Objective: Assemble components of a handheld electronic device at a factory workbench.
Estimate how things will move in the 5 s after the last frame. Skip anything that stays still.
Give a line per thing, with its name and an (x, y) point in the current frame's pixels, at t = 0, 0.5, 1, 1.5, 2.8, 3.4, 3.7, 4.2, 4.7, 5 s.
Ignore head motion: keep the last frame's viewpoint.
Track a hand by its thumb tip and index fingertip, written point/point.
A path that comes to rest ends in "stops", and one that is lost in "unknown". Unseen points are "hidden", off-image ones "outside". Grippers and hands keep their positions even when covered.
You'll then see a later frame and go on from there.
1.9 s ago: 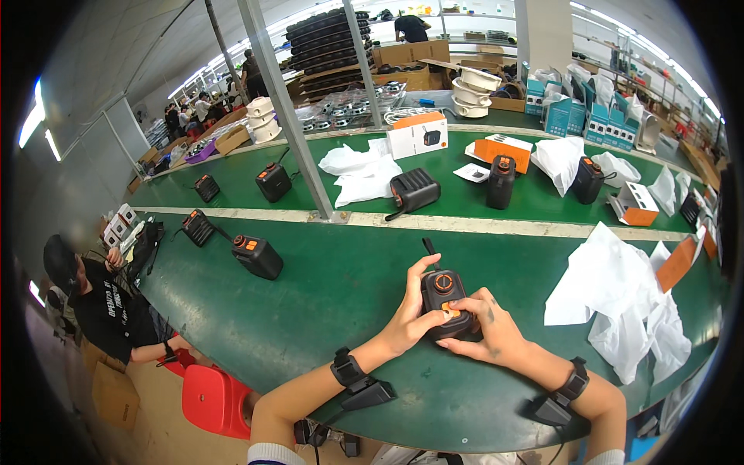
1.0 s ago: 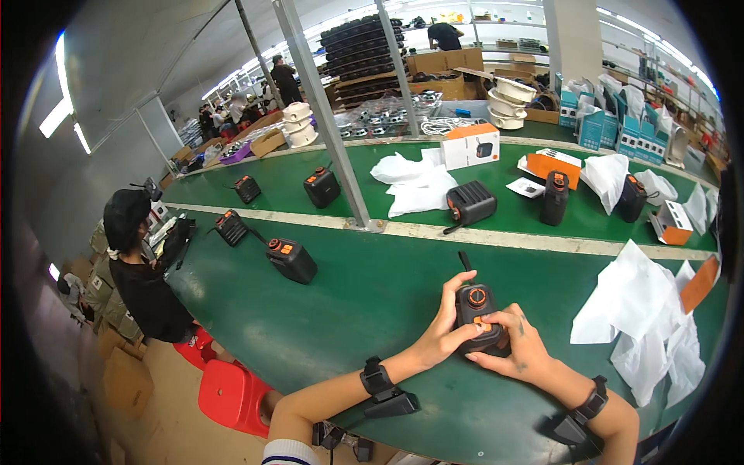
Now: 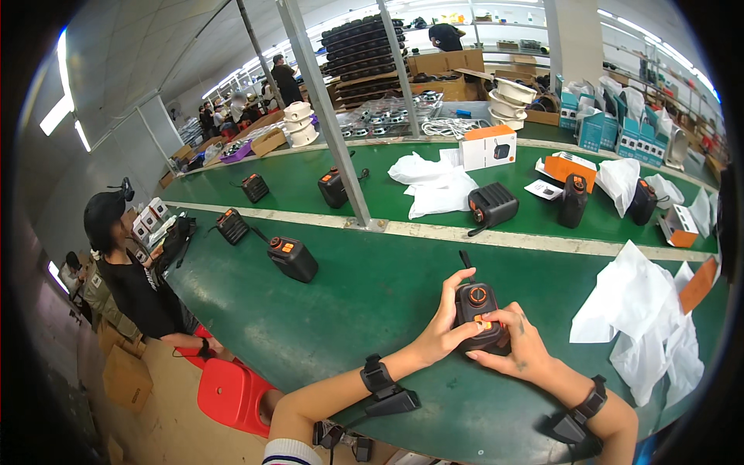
black portable speaker with orange buttons: (478, 316) (479, 318) (466, 284) (444, 208) (485, 194) stops
black portable speaker with orange buttons: (334, 188) (334, 188) (334, 188) (334, 188) (367, 184) (400, 228) (513, 301) (512, 294) stops
left hand: (480, 327)/(470, 269) (480, 327)/(471, 272) (459, 293)/(441, 264) (475, 309)/(456, 276) (444, 280)/(427, 254) (368, 346)/(376, 329) (393, 373)/(405, 357) (398, 381)/(412, 368) (388, 397)/(402, 383) (381, 404)/(396, 388)
right hand: (472, 359)/(487, 314) (470, 358)/(484, 310) (458, 323)/(475, 271) (435, 236)/(449, 194) (387, 196)/(390, 171) (437, 268)/(454, 228) (473, 321)/(489, 274) (477, 337)/(491, 295) (478, 340)/(481, 310) (479, 339)/(483, 313)

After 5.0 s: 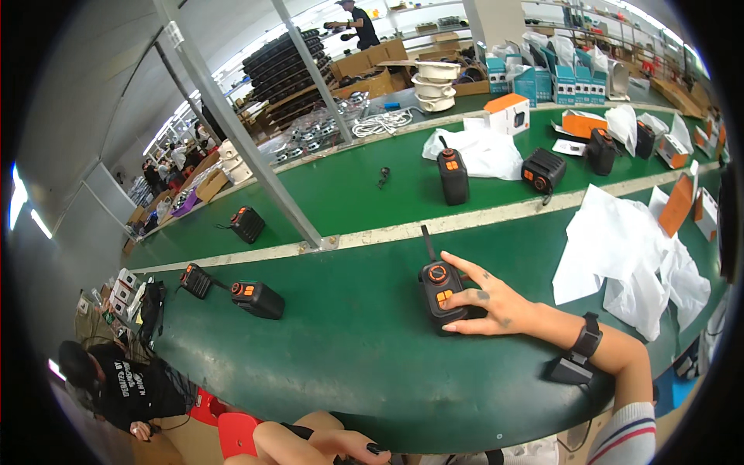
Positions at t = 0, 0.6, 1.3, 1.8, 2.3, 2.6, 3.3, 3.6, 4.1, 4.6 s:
black portable speaker with orange buttons: (444, 294) (417, 308) (395, 311) (390, 310) (398, 304) (404, 307) (421, 302) stops
left hand: (350, 428)/(356, 412) outside unknown

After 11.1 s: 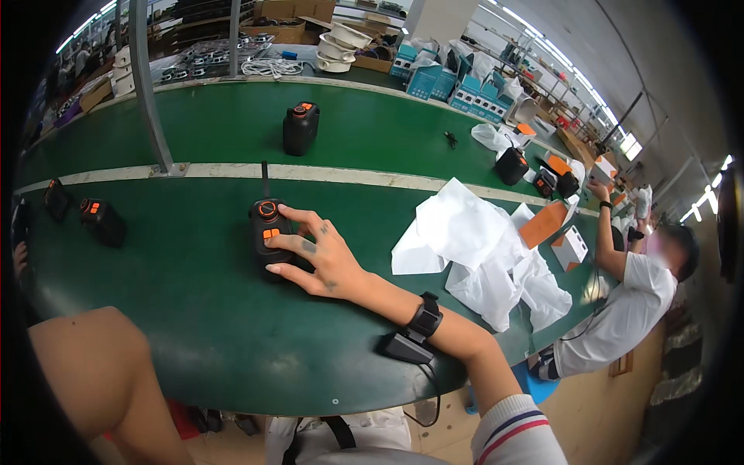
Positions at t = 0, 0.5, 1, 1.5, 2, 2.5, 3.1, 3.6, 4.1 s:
black portable speaker with orange buttons: (273, 236) (271, 239) (253, 232) (284, 122) (313, 121) stops
black portable speaker with orange buttons: (300, 128) (300, 128) (300, 128) (300, 128) (329, 115) (314, 144) (270, 242) (280, 234) (287, 228)
right hand: (276, 271)/(272, 241) (275, 276)/(278, 229) (257, 268)/(270, 200) (271, 142)/(300, 108) (331, 132)/(362, 114) (351, 162)/(372, 135) (325, 250)/(323, 201) (327, 258)/(317, 238) (327, 266)/(311, 233)

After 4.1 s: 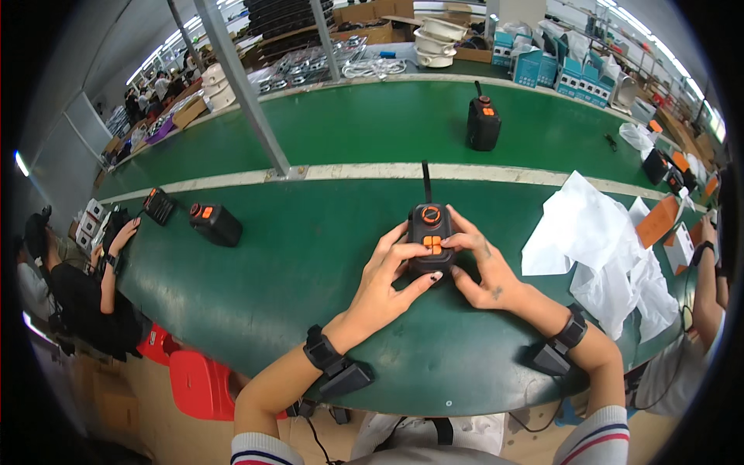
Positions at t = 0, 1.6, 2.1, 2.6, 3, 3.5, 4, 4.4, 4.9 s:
black portable speaker with orange buttons: (431, 239) (448, 250) (449, 251) (449, 252) (448, 251) (447, 251) (446, 250) (446, 252) (446, 245)
right hand: (459, 272)/(446, 240) (434, 298)/(452, 213) stops

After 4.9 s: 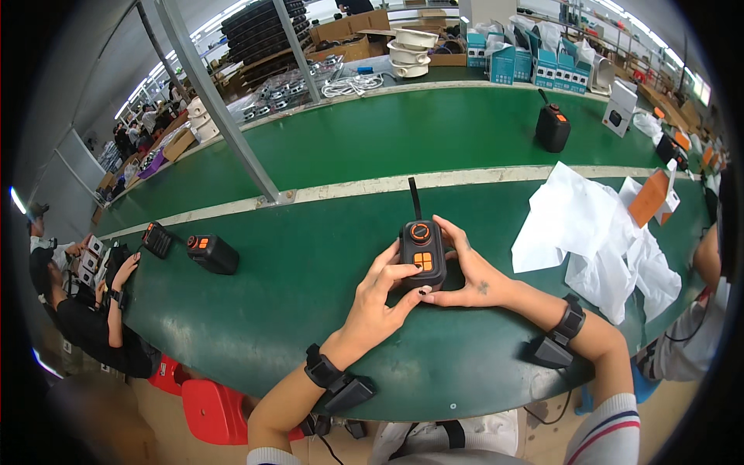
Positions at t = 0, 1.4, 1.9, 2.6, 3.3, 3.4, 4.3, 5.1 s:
left hand: (422, 290)/(414, 267) (422, 293)/(416, 268) (434, 290)/(430, 267) (437, 293)/(430, 271) (438, 292)/(419, 261) (439, 293)/(422, 254) (439, 291)/(431, 254) (436, 289)/(429, 258)
right hand: (428, 302)/(437, 215) (431, 299)/(439, 217) (449, 288)/(446, 258) (447, 291)/(448, 262) (448, 291)/(446, 257) (449, 287)/(448, 249) (447, 285)/(451, 255) (444, 289)/(451, 256)

